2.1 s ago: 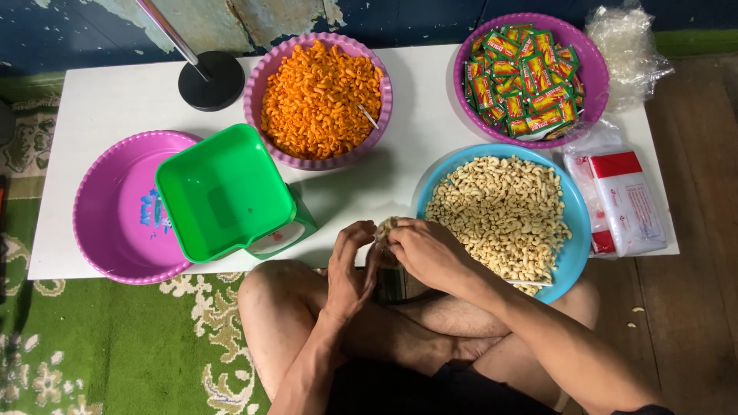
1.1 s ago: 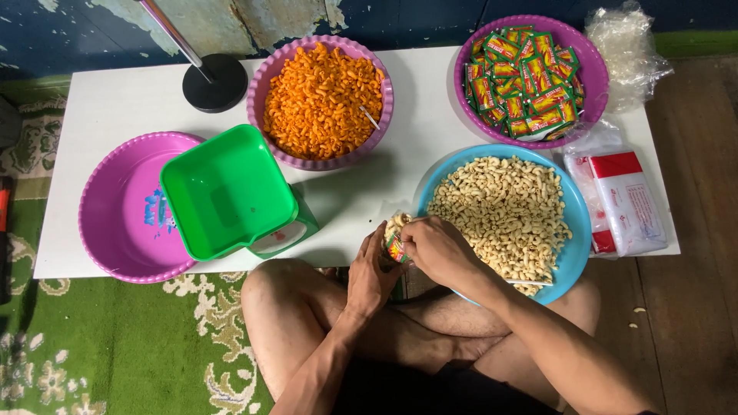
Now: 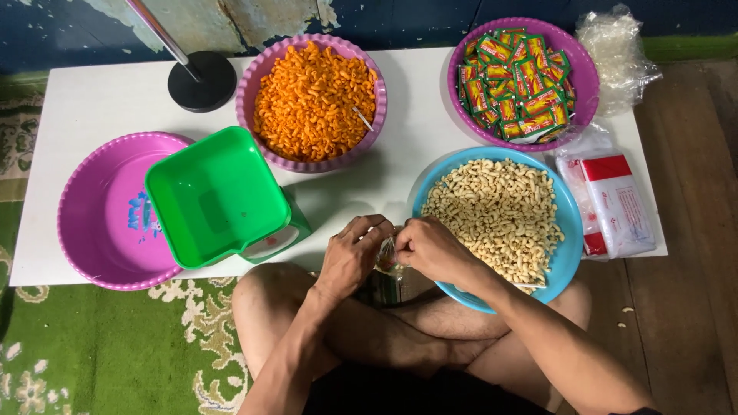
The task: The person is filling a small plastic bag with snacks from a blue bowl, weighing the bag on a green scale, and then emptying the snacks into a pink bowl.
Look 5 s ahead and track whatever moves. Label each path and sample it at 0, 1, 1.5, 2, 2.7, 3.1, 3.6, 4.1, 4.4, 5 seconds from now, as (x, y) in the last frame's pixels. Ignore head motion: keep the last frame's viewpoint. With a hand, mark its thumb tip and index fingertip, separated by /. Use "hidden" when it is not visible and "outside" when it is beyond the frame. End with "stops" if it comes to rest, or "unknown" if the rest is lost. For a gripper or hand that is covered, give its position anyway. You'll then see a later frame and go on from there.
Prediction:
small clear bag of snacks: (387, 256) (378, 253) (381, 249) (386, 248) (385, 247) (376, 245) (378, 258) (374, 261) (357, 274) (333, 264)
left hand: (380, 233)/(391, 235) (375, 231)/(381, 228) (372, 228)/(376, 225) (375, 228)/(377, 225) (371, 229)/(374, 226) (354, 234)/(355, 234) (391, 290)/(344, 218) (388, 285)/(378, 238) (382, 298)/(357, 259) (251, 276)/(229, 263)
right hand: (402, 254)/(397, 255) (384, 259)/(386, 264) (380, 271)/(381, 255) (380, 268)/(377, 254) (380, 269)/(385, 255) (397, 251)/(397, 255) (401, 263)/(394, 261) (381, 292)/(392, 239) (365, 307)/(364, 257) (323, 301)/(336, 240)

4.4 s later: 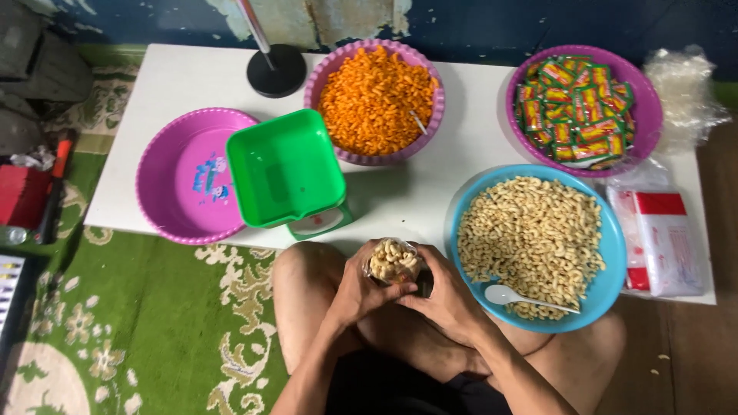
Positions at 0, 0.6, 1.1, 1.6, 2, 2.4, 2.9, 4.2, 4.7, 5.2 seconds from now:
small clear bag of snacks: (394, 263) (373, 250) (340, 226) (317, 187) (298, 174) (313, 191) (333, 215) (458, 239) (446, 248) (384, 194)
pink basin with blue cartoon print: (203, 175) (203, 175) (203, 175) (203, 175) (203, 175) (186, 177) (208, 226) (352, 229) (371, 230) (379, 224)
green kitchen scale with tray: (289, 176) (289, 176) (286, 166) (271, 117) (256, 103) stops
left hand: (416, 288)/(397, 249) (299, 247)/(280, 232) (323, 245)/(304, 216) (314, 209)/(288, 181) (280, 201)/(263, 177) (262, 212)/(244, 197) (278, 244)/(277, 226) (382, 288)/(399, 267) (405, 303)/(413, 288) (406, 297)/(417, 280)
right hand: (397, 295)/(403, 249) (359, 282)/(379, 229) (327, 245)/(341, 206) (315, 208)/(321, 182) (294, 195)/(305, 165) (303, 209)/(316, 183) (324, 238)/(337, 210) (443, 269)/(465, 233) (438, 273)/(455, 233) (377, 214)/(396, 175)

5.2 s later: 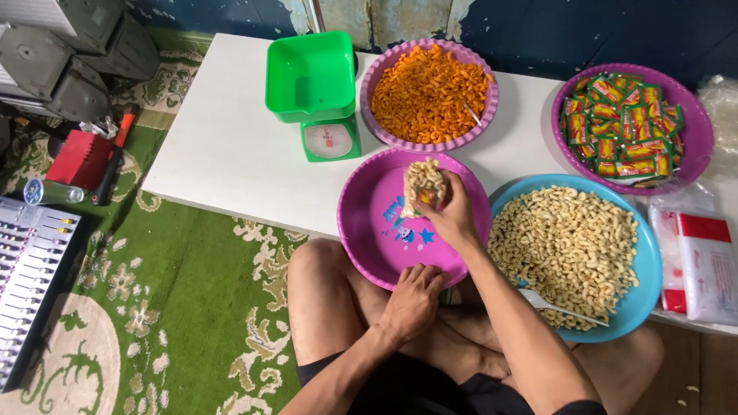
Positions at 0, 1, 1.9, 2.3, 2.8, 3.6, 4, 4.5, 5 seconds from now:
small clear bag of snacks: (423, 188) (390, 184) (363, 174) (363, 172) (369, 178) (364, 171) (369, 175) stops
left hand: (435, 289)/(446, 274) (387, 204)/(355, 183) (386, 182)/(356, 147) (388, 179)/(358, 141) (360, 152)/(357, 150) (373, 171)/(356, 138) (386, 188)/(360, 142) (368, 179)/(330, 145) (336, 182)/(324, 176)
right hand: (415, 206)/(437, 171) (384, 204)/(395, 170) (368, 199)/(378, 162) (361, 206)/(378, 168) (359, 208)/(380, 167) (360, 196)/(380, 162) (365, 194)/(383, 165) (368, 205)/(387, 171) (409, 218)/(429, 187)

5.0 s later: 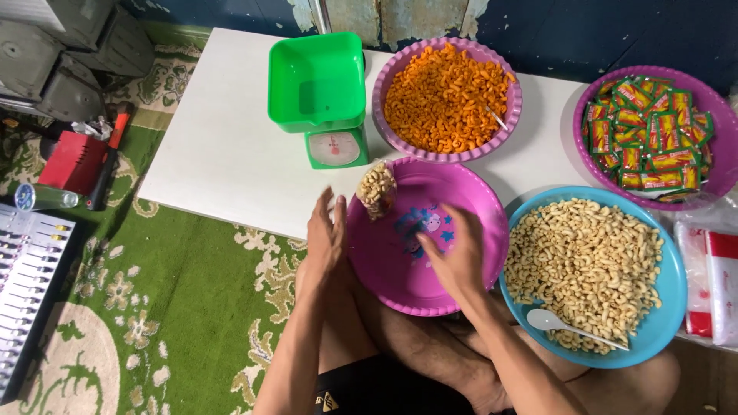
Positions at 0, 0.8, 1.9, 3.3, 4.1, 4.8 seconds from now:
pink basin with blue cartoon print: (427, 236) (421, 242) (321, 236) (249, 203) (231, 183) (231, 183)
left hand: (343, 196)/(329, 188) (349, 253)/(346, 243) (315, 336)/(290, 311) (251, 259)/(233, 260) (296, 252)/(264, 239) (320, 246)/(309, 231)
right hand: (420, 235)/(442, 202) (438, 307)/(443, 309) (367, 309)/(384, 309) (302, 224)/(327, 207) (301, 242)/(295, 215) (353, 240)/(349, 229)

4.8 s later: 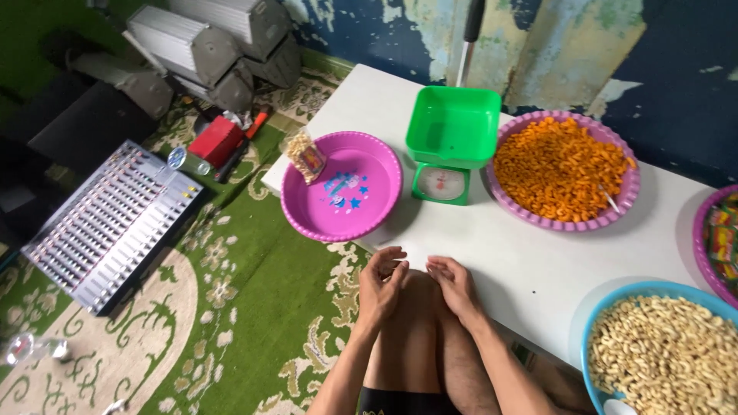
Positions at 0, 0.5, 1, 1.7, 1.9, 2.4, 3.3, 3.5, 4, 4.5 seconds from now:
blue bowl of pale snacks: (673, 364) (673, 364) (698, 388) (646, 348) (635, 336) (621, 321) stops
empty clear plastic bag: hidden hidden hidden outside outside outside outside outside outside (724, 404)
left hand: (406, 264)/(399, 247) (520, 345)/(513, 342) (567, 379)/(554, 366) (573, 381)/(562, 369) (577, 393)/(557, 367) outside outside outside/(645, 410) outside/(655, 404) outside
right hand: (430, 270)/(429, 258) (558, 405)/(559, 389) outside (591, 412)/(633, 414) (569, 407)/(609, 394) outside outside outside outside outside

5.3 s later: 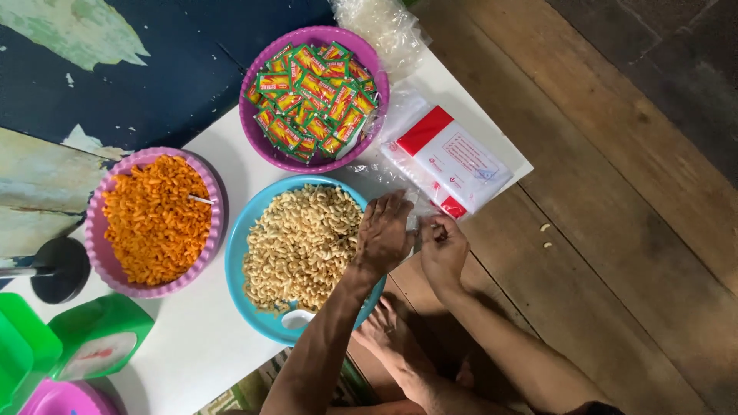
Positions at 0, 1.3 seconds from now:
right hand: (424, 221)/(425, 221) (432, 196)/(431, 193)

